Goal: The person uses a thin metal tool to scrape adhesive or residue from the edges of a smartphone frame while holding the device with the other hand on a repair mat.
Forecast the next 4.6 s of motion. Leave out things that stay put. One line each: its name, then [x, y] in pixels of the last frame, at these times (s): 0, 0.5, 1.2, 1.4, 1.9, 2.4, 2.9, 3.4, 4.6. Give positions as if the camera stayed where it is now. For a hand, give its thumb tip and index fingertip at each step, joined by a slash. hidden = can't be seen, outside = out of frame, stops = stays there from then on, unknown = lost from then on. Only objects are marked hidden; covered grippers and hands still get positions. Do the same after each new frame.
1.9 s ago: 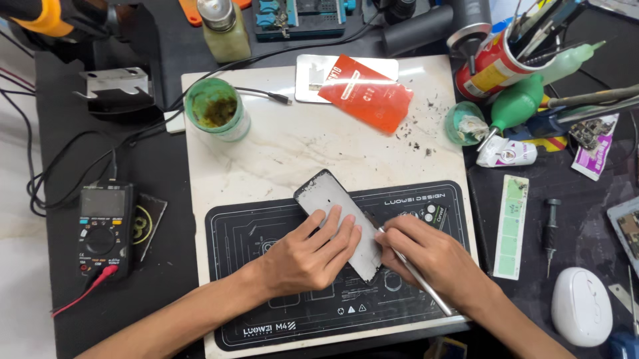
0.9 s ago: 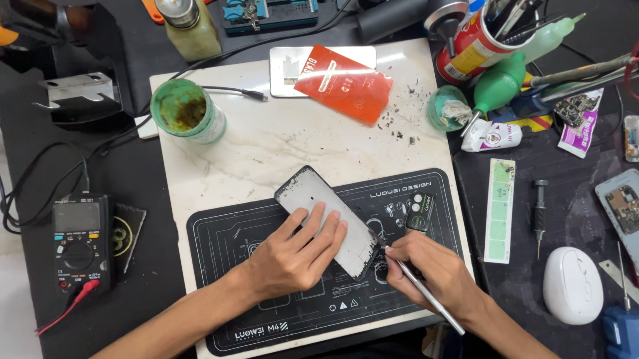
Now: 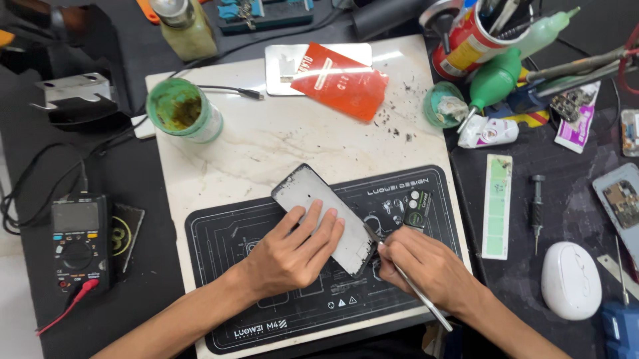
thin silver craft knife: [407, 279] [405, 276] [399, 271] [397, 269] [392, 262] [384, 254] [381, 255] [378, 252] [377, 250]
right hand: [378, 262]/[387, 254] [378, 258]/[385, 251] [374, 254]/[376, 243] [371, 254]/[373, 240] [369, 246]/[373, 237] [357, 241]/[368, 237] [357, 240]/[359, 229] [354, 240]/[358, 232] [353, 237]/[363, 229]

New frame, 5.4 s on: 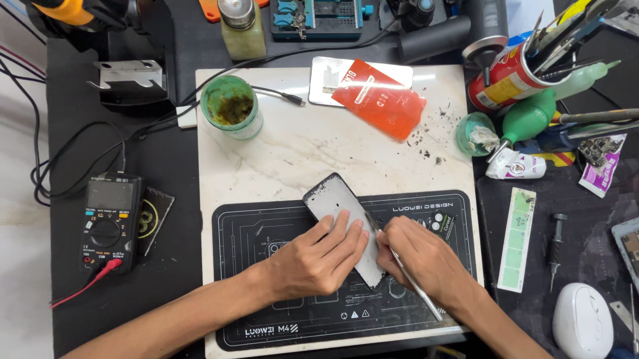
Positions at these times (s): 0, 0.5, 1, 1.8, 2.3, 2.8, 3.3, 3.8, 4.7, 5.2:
thin silver craft knife: [403, 266] [400, 256] [422, 259] [422, 263] [418, 267] [410, 255] [411, 254] [410, 255] [405, 252] [410, 259]
right hand: [378, 241]/[388, 242] [379, 244]/[386, 235] [392, 237]/[397, 223] [391, 246]/[397, 235] [384, 246]/[389, 233] [382, 241]/[387, 228] [381, 238]/[386, 224] [381, 239]/[388, 228] [378, 237]/[385, 224] [380, 241]/[386, 233]

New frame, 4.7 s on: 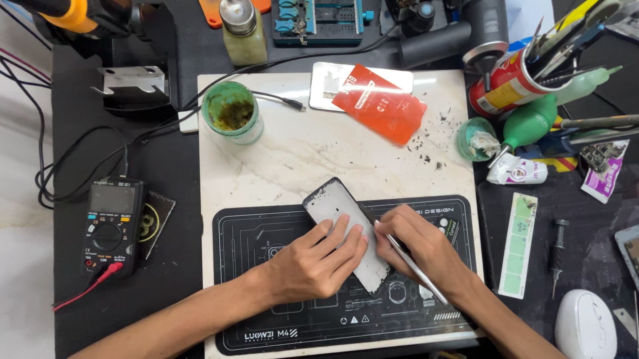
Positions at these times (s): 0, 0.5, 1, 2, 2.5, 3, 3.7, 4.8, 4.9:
thin silver craft knife: [404, 255] [410, 263] [409, 267] [403, 257] [419, 255] [424, 285] [404, 275] [408, 273] [402, 266]
right hand: [378, 240]/[385, 227] [380, 244]/[385, 236] [382, 247]/[391, 241] [377, 245]/[385, 234] [394, 239]/[401, 225] [395, 265]/[403, 254] [380, 257]/[385, 245] [378, 252]/[385, 239] [379, 251]/[384, 236]

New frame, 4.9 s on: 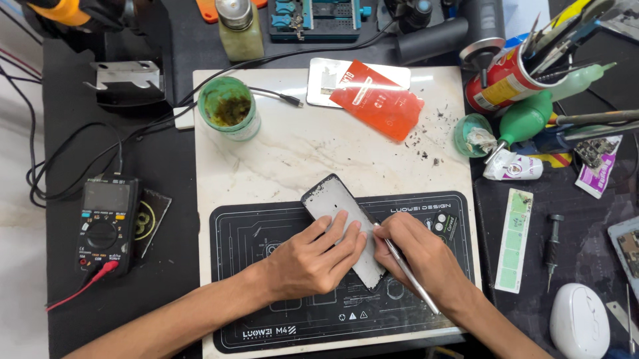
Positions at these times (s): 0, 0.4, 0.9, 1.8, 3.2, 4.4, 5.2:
gray smartphone frame: [345, 230] [346, 230] [346, 231] [346, 232] [346, 217] [335, 205] [336, 208]
thin silver craft knife: [401, 262] [406, 265] [400, 257] [400, 249] [403, 213] [448, 225] [433, 252]
left hand: [348, 252]/[359, 233] [349, 252]/[359, 233] [348, 252]/[359, 233] [349, 252]/[358, 235] [348, 244]/[362, 224] [339, 225]/[353, 211] [338, 227]/[354, 215]
right hand: [378, 248]/[384, 233] [376, 247]/[383, 235] [373, 241]/[378, 229] [375, 238]/[378, 223] [379, 190]/[384, 188] [417, 198]/[421, 178] [413, 238]/[421, 232]

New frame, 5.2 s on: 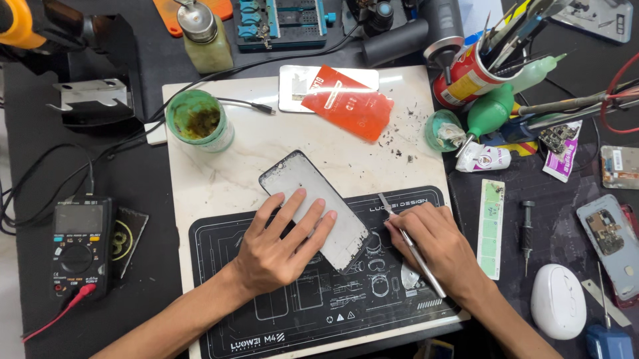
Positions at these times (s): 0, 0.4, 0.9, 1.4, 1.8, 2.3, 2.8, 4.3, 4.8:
gray smartphone frame: [315, 210] [316, 211] [318, 214] [320, 215] [325, 218] [326, 218] [329, 221] stops
thin silver craft knife: [411, 245] [430, 255] [406, 250] [411, 253] [443, 256] [406, 267] [407, 269] [391, 258] [391, 255]
left hand: [318, 229]/[332, 216] [320, 230]/[334, 217] [322, 235]/[336, 223] [322, 237]/[336, 222] [326, 237]/[336, 221] [326, 239]/[337, 221] [327, 242]/[341, 222] stops
right hand: [391, 234]/[398, 227] [402, 236]/[413, 233] [382, 234]/[391, 228] [395, 246]/[388, 216] [413, 230]/[415, 225] [379, 253]/[385, 242] [379, 253]/[386, 245] [367, 247]/[370, 234] [367, 244]/[373, 233]

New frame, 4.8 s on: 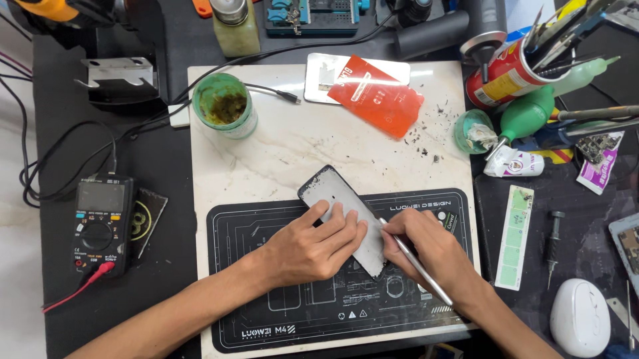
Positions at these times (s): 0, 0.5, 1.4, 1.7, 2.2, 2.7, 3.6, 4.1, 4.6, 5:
thin silver craft knife: [410, 255] [423, 266] [427, 272] [439, 277] [436, 276] [436, 277] [423, 269] [415, 256] [398, 238] [397, 235]
right hand: [385, 242]/[392, 231] [393, 251]/[400, 241] [397, 259]/[408, 250] [407, 258]/[418, 251] [406, 259]/[414, 251] [405, 261]/[413, 253] [394, 257]/[404, 244] [391, 246]/[399, 237] [374, 228]/[382, 218] [372, 223]/[379, 213]

